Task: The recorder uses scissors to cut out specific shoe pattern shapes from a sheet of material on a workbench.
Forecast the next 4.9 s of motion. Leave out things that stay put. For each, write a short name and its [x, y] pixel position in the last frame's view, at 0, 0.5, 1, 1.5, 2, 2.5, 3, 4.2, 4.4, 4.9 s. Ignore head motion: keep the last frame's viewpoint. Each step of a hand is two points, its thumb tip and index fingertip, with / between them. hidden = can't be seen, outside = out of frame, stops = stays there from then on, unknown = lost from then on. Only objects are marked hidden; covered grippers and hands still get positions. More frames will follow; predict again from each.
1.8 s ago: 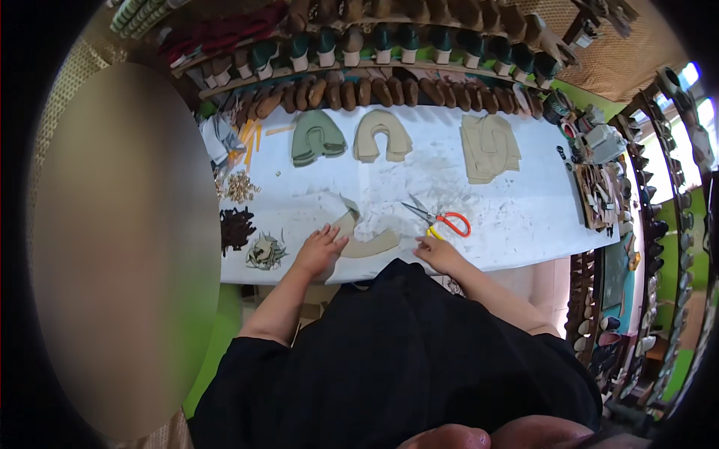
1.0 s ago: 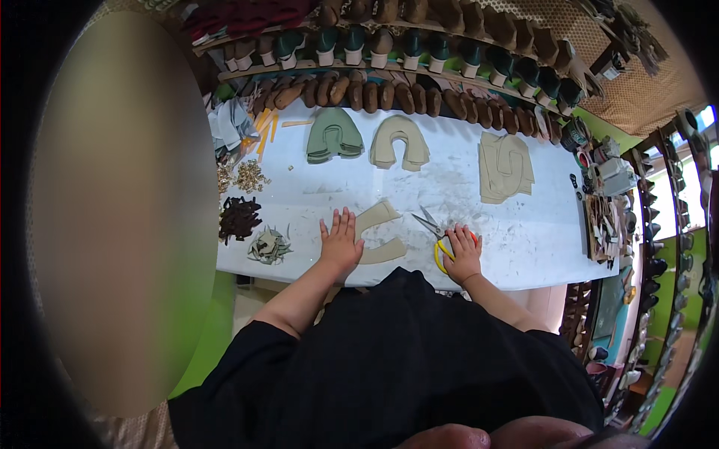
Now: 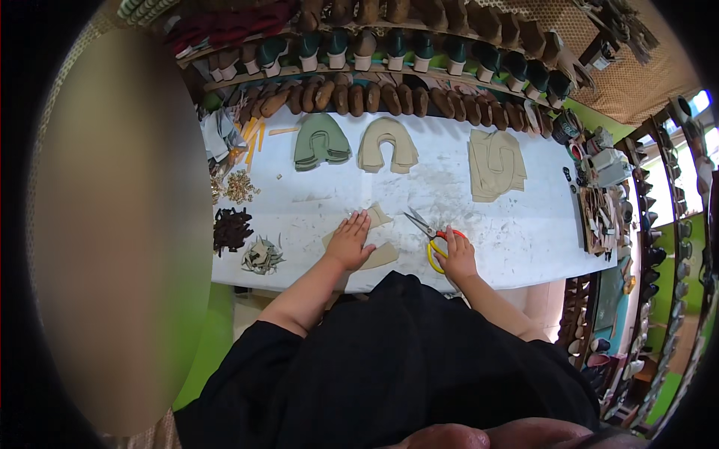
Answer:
scissors with red and yellow handles: [435, 236] [420, 249] [397, 252] [393, 245] [390, 242] [394, 243] [394, 243] [397, 237] [401, 234] [398, 229]
left hand: [372, 247]/[368, 217] [371, 245]/[367, 215] [372, 245]/[368, 216] [373, 245]/[368, 216] [374, 248]/[374, 220] [376, 249]/[379, 226] stops
right hand: [440, 255]/[450, 227] [414, 256]/[420, 261] [392, 252]/[396, 263] [386, 246]/[392, 257] [381, 246]/[397, 252] [387, 246]/[400, 252] [384, 246]/[401, 250] [390, 241]/[405, 244] [395, 240]/[409, 243] [394, 235]/[407, 242]

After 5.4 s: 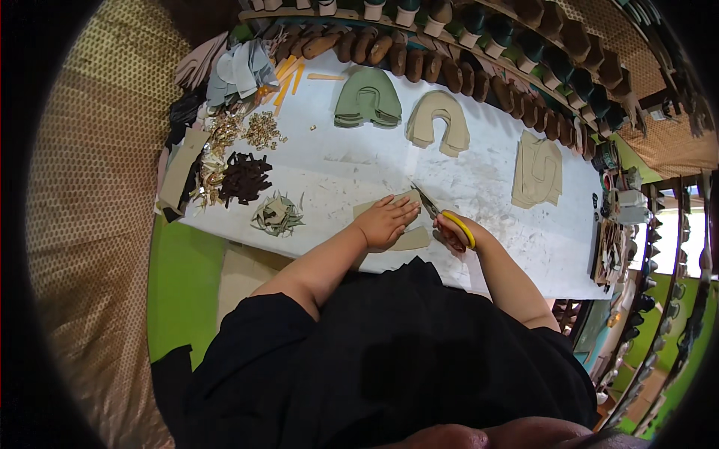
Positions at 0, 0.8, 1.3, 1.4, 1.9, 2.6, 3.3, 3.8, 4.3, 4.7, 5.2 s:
scissors with red and yellow handles: [439, 213] [444, 207] [470, 214] [477, 219] [479, 228] stops
beige U-shaped shoe upper piece: [382, 224] [381, 225] [380, 225] [380, 224] [380, 220] [373, 210] [380, 212] [374, 212] [369, 208] [358, 210] [397, 185]
left hand: [401, 228]/[416, 209] [401, 228]/[416, 211] [403, 233]/[416, 216] [402, 233]/[415, 215] [400, 229]/[412, 213] [345, 228]/[343, 216] [306, 213]/[300, 191] [359, 218]/[352, 193] [357, 214]/[344, 206] [340, 202]/[330, 198] [379, 182]/[375, 166]
right hand: [438, 214]/[438, 227] [436, 211]/[443, 218] [467, 223]/[477, 215] [474, 229]/[484, 219] [435, 234]/[429, 209] [370, 252]/[352, 227] [420, 235]/[431, 207] [490, 256]/[508, 238] stops

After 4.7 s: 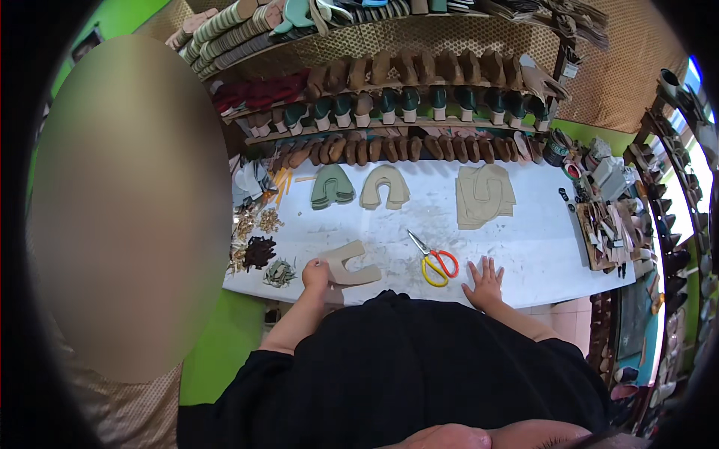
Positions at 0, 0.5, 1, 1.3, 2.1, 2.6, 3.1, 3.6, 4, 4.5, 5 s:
scissors with red and yellow handles: [430, 255] [430, 255] [430, 255] [430, 255] [430, 255] [430, 255] [433, 256] [433, 256] [431, 255] [431, 262] [399, 306]
beige U-shaped shoe upper piece: [339, 265] [332, 226] [336, 254] [333, 251] [361, 243] [355, 246] [365, 256] [366, 255] [367, 260] stops
left hand: [325, 260]/[320, 260] [322, 227]/[320, 218] [325, 244]/[324, 233] [327, 244]/[326, 234] [342, 256]/[343, 251] [332, 238]/[333, 230] [364, 296]/[365, 270] [356, 289]/[361, 280] [371, 279]/[373, 272] [373, 298]/[380, 284] [375, 300]/[383, 284]

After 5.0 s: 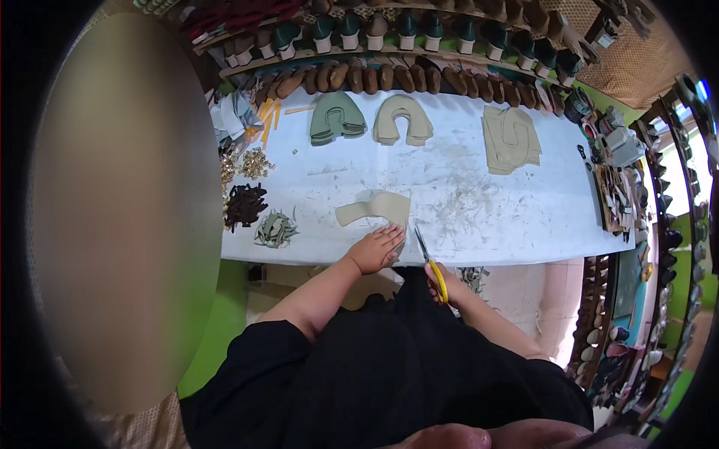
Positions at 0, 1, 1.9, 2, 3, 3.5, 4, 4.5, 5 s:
scissors with red and yellow handles: [430, 262] [411, 259] [408, 260] [408, 260] [407, 263] [411, 261] stops
right hand: [424, 265]/[426, 273] [404, 259]/[405, 271] [401, 261]/[405, 273] [401, 261]/[404, 273] [400, 264]/[405, 277] [404, 263]/[410, 272] [409, 259]/[416, 270] [409, 260]/[419, 271] [408, 266]/[421, 270]

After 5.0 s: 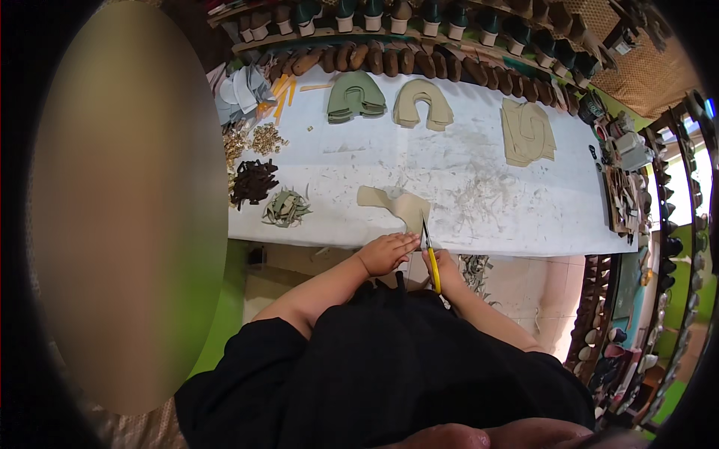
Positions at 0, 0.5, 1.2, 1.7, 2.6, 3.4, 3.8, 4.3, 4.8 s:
left hand: [405, 258]/[419, 241] [402, 264]/[416, 247] [397, 268]/[412, 253] [398, 262]/[404, 238] [410, 242]/[413, 219] [412, 245]/[417, 227] [410, 246]/[416, 230] [409, 252]/[417, 234] [404, 253]/[416, 238]

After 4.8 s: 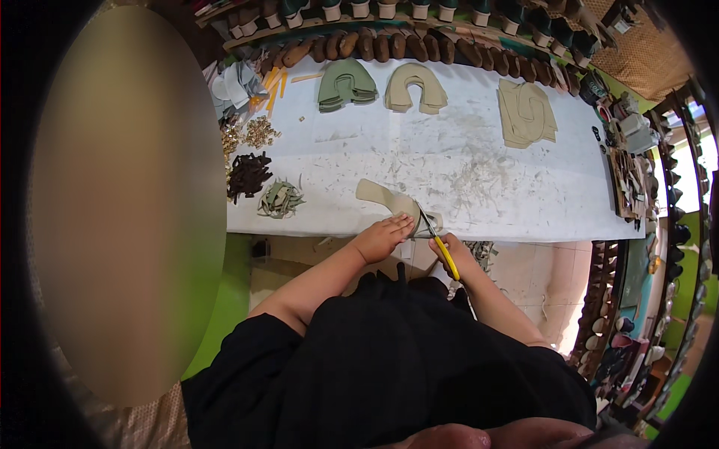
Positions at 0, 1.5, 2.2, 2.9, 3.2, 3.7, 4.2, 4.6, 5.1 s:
scissors with red and yellow handles: [437, 238] [435, 242] [436, 242] [437, 240] [452, 228] [491, 193] [486, 195] stops
beige U-shaped shoe upper piece: [400, 204] [396, 203] [397, 203] [397, 205] [398, 203] [391, 199] [342, 104] [409, 157] [409, 157]
left hand: [401, 241]/[413, 224] [403, 233]/[412, 214] [401, 237]/[412, 217] [401, 239]/[411, 221] [401, 239]/[411, 221] [396, 211]/[398, 201] [352, 134]/[351, 118] [424, 213]/[429, 196] [426, 215]/[430, 197]
right hand: [429, 241]/[439, 248] [426, 246]/[439, 249] [426, 249]/[447, 247] [430, 251]/[450, 240] [444, 234]/[460, 238] [491, 206]/[502, 193] [497, 194]/[504, 175] [505, 205]/[506, 179] [504, 204]/[505, 179]

